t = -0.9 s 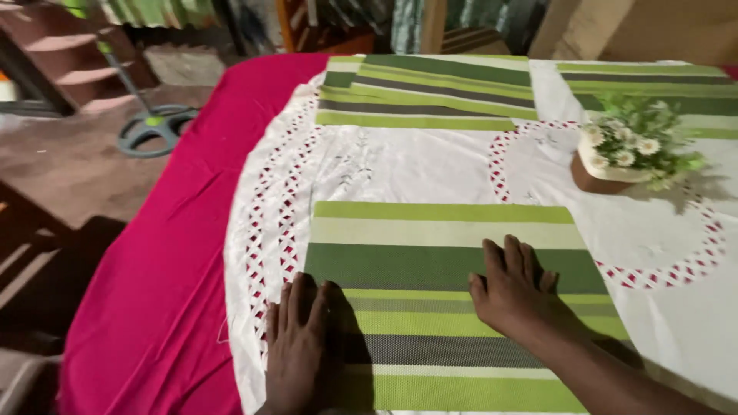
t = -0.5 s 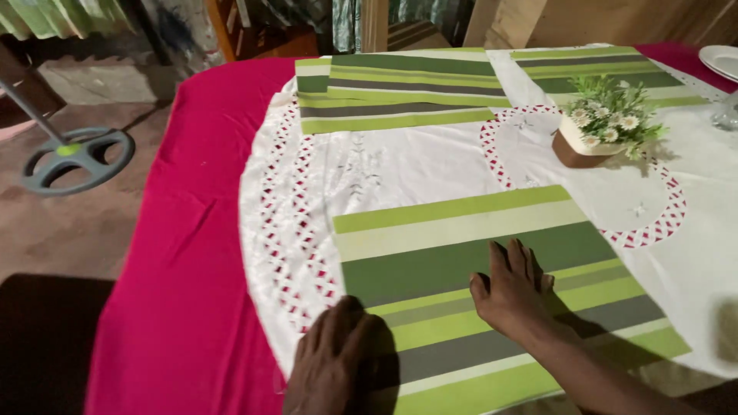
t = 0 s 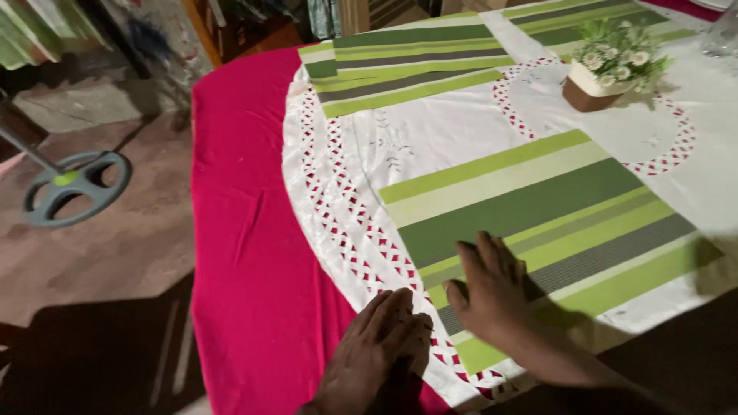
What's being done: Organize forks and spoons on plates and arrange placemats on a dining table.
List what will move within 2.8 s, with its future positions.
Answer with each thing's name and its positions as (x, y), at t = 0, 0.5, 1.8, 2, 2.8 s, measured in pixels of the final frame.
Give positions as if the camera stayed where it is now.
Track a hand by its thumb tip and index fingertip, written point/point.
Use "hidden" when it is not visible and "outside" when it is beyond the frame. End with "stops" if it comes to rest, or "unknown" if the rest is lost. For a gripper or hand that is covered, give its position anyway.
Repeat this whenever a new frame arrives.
left hand: (415, 352)/(423, 323) (406, 361)/(409, 347) (246, 302)/(263, 305) (249, 256)/(264, 265) (394, 74)/(401, 60)
right hand: (447, 284)/(462, 241) (426, 329)/(431, 284) (316, 365)/(350, 338) (316, 354)/(348, 327) (365, 117)/(384, 85)

